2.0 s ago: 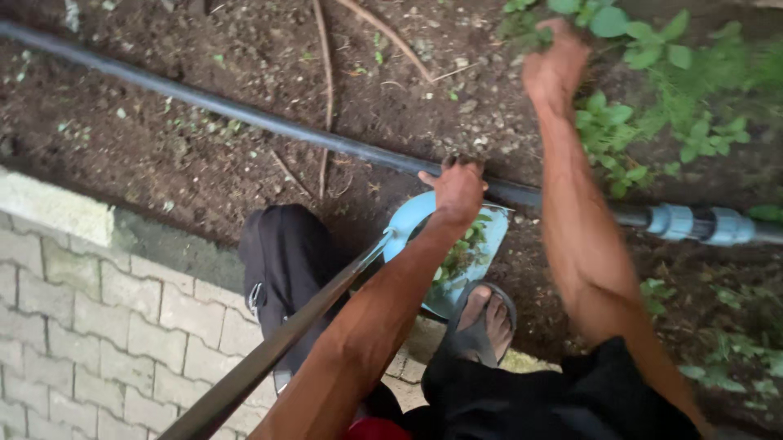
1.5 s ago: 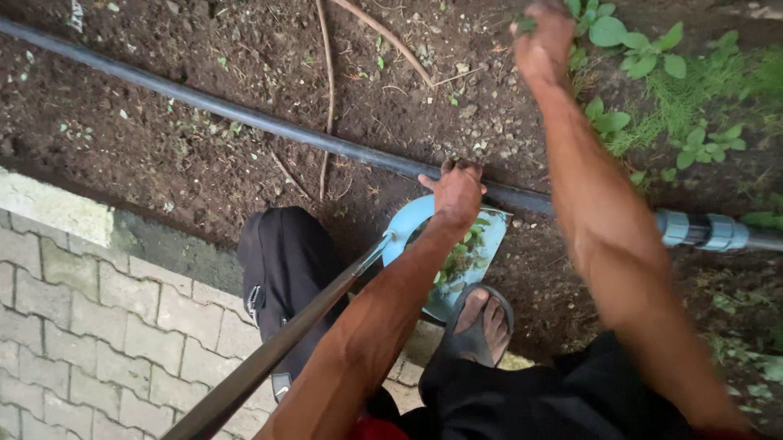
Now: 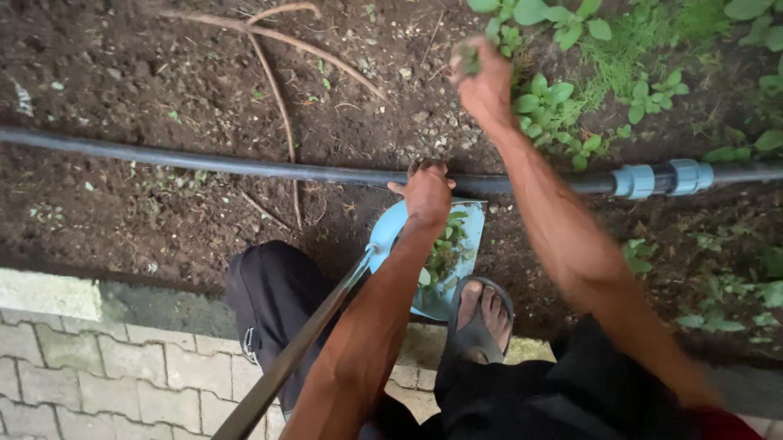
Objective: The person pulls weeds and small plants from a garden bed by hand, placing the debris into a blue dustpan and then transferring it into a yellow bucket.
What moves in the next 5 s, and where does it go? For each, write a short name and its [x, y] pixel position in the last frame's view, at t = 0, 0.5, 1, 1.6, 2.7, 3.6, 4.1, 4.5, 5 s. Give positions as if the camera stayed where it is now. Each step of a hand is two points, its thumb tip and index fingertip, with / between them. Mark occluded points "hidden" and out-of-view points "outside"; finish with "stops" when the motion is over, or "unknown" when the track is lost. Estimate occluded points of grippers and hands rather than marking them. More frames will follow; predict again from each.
bunch of broad-leaved weeds: [470, 60] [502, 10] [506, 52] [473, 26] [400, 155] [551, 184] [462, 297] [440, 364] [440, 364]
left hand: [450, 183]/[445, 173] [452, 186]/[447, 172] [450, 183]/[447, 175] [451, 180]/[446, 166] [440, 173]/[444, 162] [442, 227]/[434, 207] [435, 388]/[434, 377] unknown
right hand: [477, 43]/[475, 33] [510, 20]/[514, 6] [505, 67]/[514, 40] [484, 45]/[476, 28] [415, 138]/[404, 136] [507, 157]/[516, 139] [442, 277]/[445, 249] [436, 315]/[435, 298] [474, 324]/[474, 306]

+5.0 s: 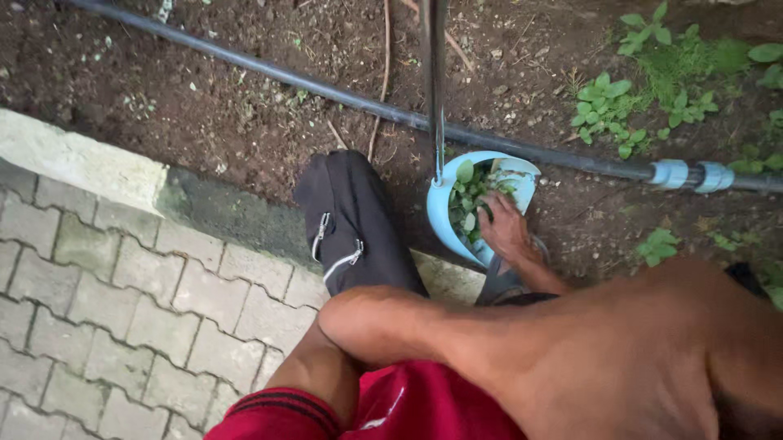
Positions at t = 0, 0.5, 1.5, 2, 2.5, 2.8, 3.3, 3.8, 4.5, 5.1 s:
left hand: outside outside [601, 148]/[605, 152] [509, 151]/[510, 116] [516, 148]/[513, 110] [520, 148]/[516, 110] [519, 152]/[517, 117] [523, 147]/[519, 113] stops
right hand: [480, 210]/[481, 198] [482, 209]/[484, 196] [479, 193]/[477, 183] [568, 122]/[570, 112] [587, 84]/[579, 78] [625, 49]/[628, 48] [564, 84]/[577, 64] [598, 45]/[599, 36] [581, 40]/[582, 25] [552, 80]/[554, 76]

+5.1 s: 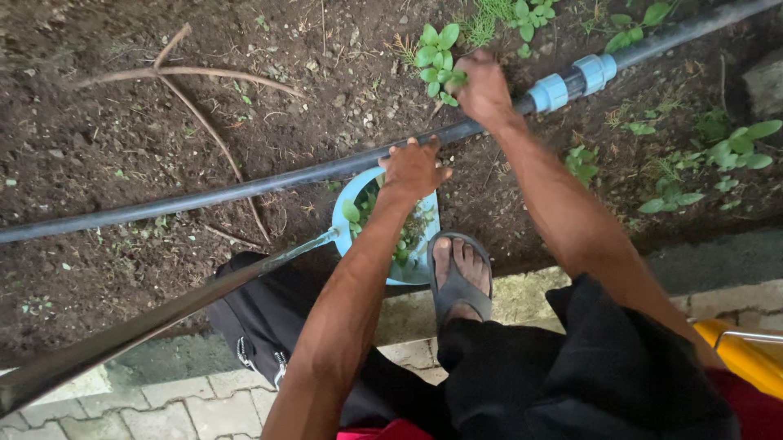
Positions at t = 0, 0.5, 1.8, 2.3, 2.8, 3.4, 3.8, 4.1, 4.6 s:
bunch of small leafy green weeds: [439, 61] [439, 61] [479, 50] [440, 56] [471, 47] [464, 31] [390, 106] [398, 86] [437, 159]
left hand: [450, 174]/[435, 135] [450, 173]/[434, 135] [452, 180]/[437, 142] [457, 180]/[441, 141] [459, 182]/[443, 145] [458, 187]/[442, 146] [457, 189]/[443, 162] [442, 187]/[423, 156] [417, 200]/[404, 170]
right hand: [457, 81]/[457, 76] [488, 87]/[477, 77] [475, 64]/[476, 53] [458, 66]/[452, 44] [486, 59]/[477, 41] [464, 44]/[459, 26] [397, 105]/[394, 98] [410, 104]/[410, 87] [435, 169]/[438, 152]

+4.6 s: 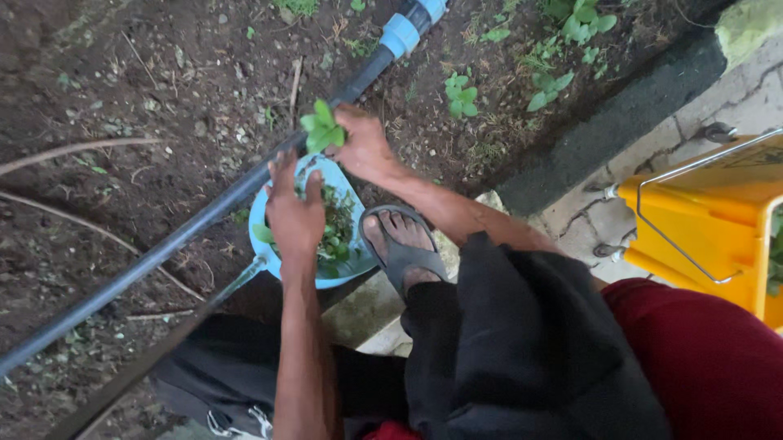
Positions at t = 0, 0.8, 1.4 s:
bunch of broad-leaved weeds: [267, 231] [267, 231] [337, 247]
bunch of small leafy green weeds: [323, 127] [359, 198] [353, 233]
left hand: [321, 176]/[296, 152] [377, 251]/[341, 230] [347, 244]/[328, 229]
right hand: [328, 137]/[321, 119] [371, 206]/[368, 175] [358, 224]/[345, 216]

